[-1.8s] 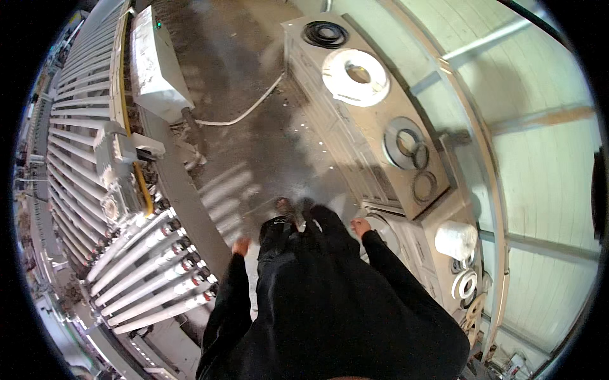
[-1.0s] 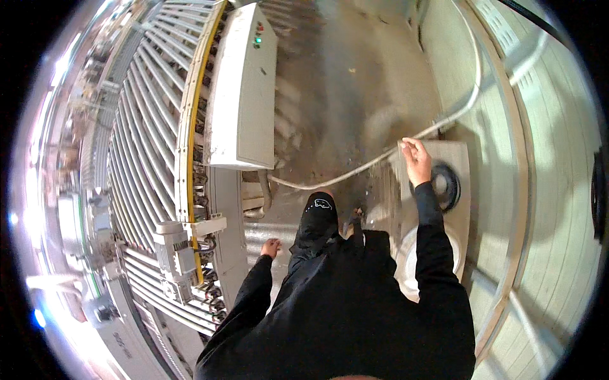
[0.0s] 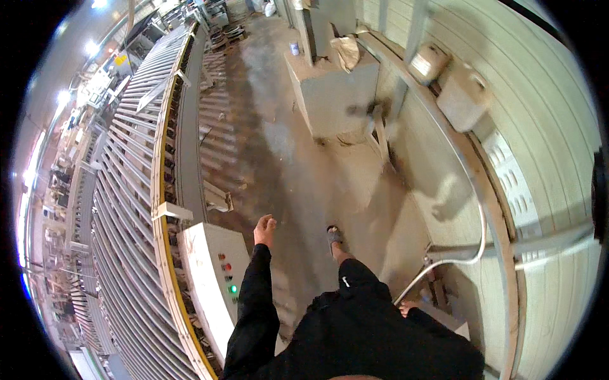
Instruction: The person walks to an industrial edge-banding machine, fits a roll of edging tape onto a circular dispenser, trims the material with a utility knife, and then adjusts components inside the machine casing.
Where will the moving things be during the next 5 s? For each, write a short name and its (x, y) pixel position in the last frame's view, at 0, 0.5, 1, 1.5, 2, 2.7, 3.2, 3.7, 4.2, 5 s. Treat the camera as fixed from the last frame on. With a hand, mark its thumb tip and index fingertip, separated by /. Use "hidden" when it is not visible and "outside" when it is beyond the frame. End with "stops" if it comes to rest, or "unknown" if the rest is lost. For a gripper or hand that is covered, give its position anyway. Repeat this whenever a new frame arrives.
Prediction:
left hand: (272, 220)/(271, 217) (261, 259)/(260, 260) (211, 138)/(212, 141) (218, 97)/(218, 101) (221, 85)/(220, 88) (227, 41)/(228, 43) (225, 40)/(225, 43) (236, 8)/(236, 10) (228, 18)/(229, 20) (229, 9)/(229, 10)
right hand: (399, 299)/(395, 303) (319, 141)/(319, 146) (299, 127)/(301, 129) (280, 86)/(281, 90) (275, 43)/(274, 45) (262, 39)/(263, 41) (263, 16)/(264, 16) (260, 17)/(261, 18) (261, 7)/(261, 8) (257, 5)/(258, 5)

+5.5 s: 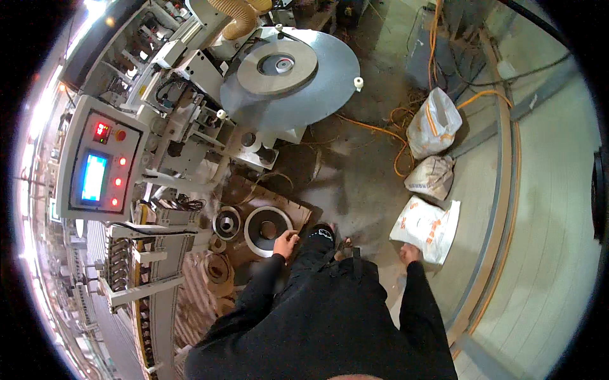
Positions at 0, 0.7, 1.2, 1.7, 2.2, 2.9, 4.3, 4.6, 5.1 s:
beige edging tape roll: (277, 66) (277, 66) (277, 66) (256, 67) (257, 71) (260, 69) (264, 75) (268, 68) (265, 67)
left hand: (292, 236)/(292, 232) (319, 103)/(318, 102) (271, 87)/(262, 88) (260, 83)/(249, 79) (266, 85)/(252, 79) (274, 78)/(265, 80) (305, 77)/(287, 74) (291, 84)/(278, 83) (276, 98)/(267, 100)
right hand: (399, 244)/(396, 244) (398, 201)/(399, 200) (377, 122)/(377, 125) (361, 68)/(361, 69) (333, 70)/(333, 66) (322, 73)/(321, 70) (283, 61)/(282, 49) (306, 49)/(305, 41) (338, 57)/(340, 49)

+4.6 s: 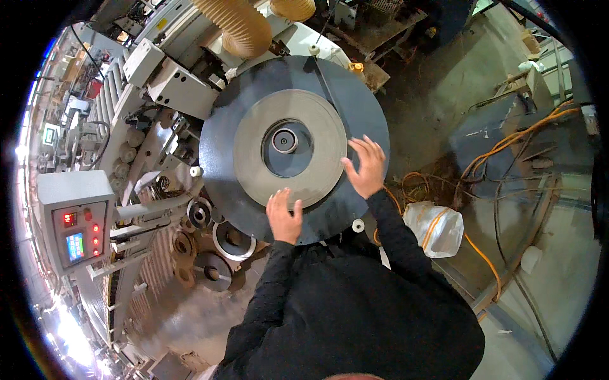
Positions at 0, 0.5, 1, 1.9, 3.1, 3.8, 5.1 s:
beige edging tape roll: (289, 149) (288, 143) (290, 143) (287, 146) (300, 147) stops
left hand: (300, 202)/(288, 190) (277, 208)/(268, 201) (290, 194)/(271, 179) (338, 191)/(314, 177) (315, 201)/(282, 182) (295, 189)/(266, 170) (293, 187)/(270, 168)
right hand: (345, 160)/(353, 143) (385, 181)/(395, 169) (332, 197)/(341, 170) (330, 142)/(335, 118) (332, 165)/(342, 138) (333, 174)/(348, 147) (328, 187)/(342, 163)

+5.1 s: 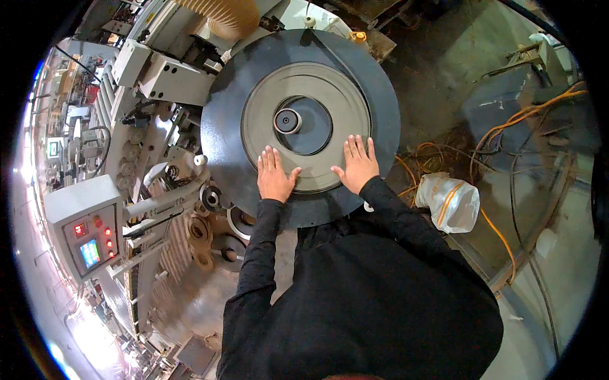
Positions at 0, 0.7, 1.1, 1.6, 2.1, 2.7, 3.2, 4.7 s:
beige edging tape roll: (304, 126) (305, 127) (297, 116) stops
left hand: (299, 167)/(273, 149) (300, 168)/(273, 153) (339, 177)/(320, 162) (298, 194)/(285, 186) (294, 160)/(271, 143) (310, 154)/(286, 141) (301, 153)/(275, 140) (307, 159)/(277, 144)
right hand: (335, 164)/(348, 138) (331, 162)/(343, 133) (325, 96)/(326, 76) (348, 170)/(355, 148) (327, 173)/(345, 144) (329, 144)/(338, 118) (330, 143)/(336, 118) (324, 140)/(331, 117)

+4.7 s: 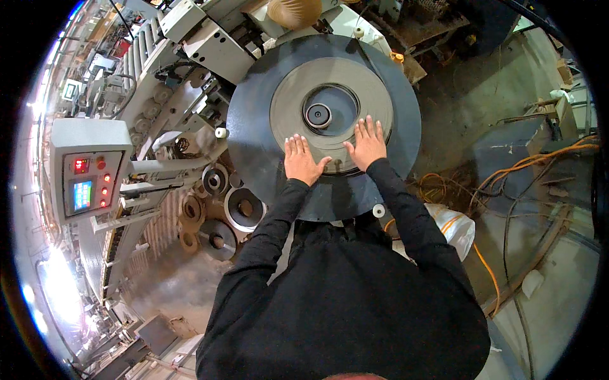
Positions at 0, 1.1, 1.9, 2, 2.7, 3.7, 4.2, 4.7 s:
left hand: (329, 156)/(303, 135) (287, 203)/(282, 199) (278, 197)/(277, 192) (278, 193)/(277, 188) (304, 187)/(305, 180) (367, 192)/(361, 188) (351, 171)/(346, 167) (345, 171)/(337, 169)
right hand: (348, 142)/(360, 123) (333, 144)/(332, 130) (353, 157)/(357, 140) (375, 164)/(380, 152) (415, 212)/(420, 209) (447, 205)/(445, 199) (436, 192)/(436, 185) (437, 136)/(435, 134)

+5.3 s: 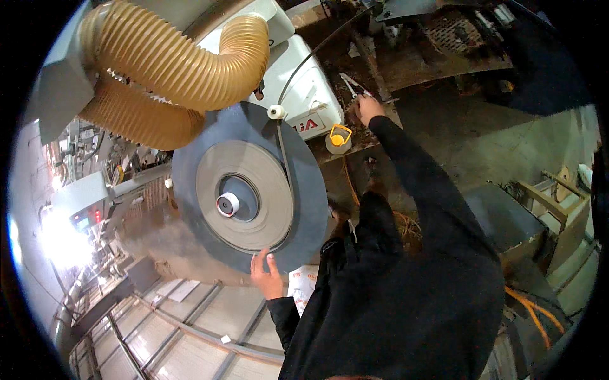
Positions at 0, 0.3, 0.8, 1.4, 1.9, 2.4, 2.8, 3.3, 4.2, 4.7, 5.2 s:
beige edging tape roll: (243, 197) (243, 197) (243, 197) (243, 197) (243, 197) (240, 191) (244, 183) (244, 183) (246, 191) stops
red and black utility knife: (360, 90) (360, 85) (401, 90) (276, 240) (236, 284) (234, 284) (236, 270) (231, 222) (242, 232) (265, 227) (261, 231)
left hand: (269, 254)/(265, 249) (274, 261)/(271, 257) (270, 253)/(264, 249) (289, 240)/(291, 224) (233, 277)/(237, 274) (232, 277)/(236, 274) (242, 260)/(245, 263) (238, 223)/(229, 214) (251, 229)/(236, 220) (271, 227)/(256, 215) (269, 231)/(249, 223)
right hand: (360, 104)/(363, 99) (363, 93)/(366, 85) (392, 98)/(397, 91) (300, 243)/(293, 232) (266, 267)/(260, 257) (274, 244)/(269, 219) (281, 228)/(283, 200) (284, 231)/(285, 204) (288, 223)/(284, 200) (276, 183)/(272, 157) (287, 200)/(279, 177)

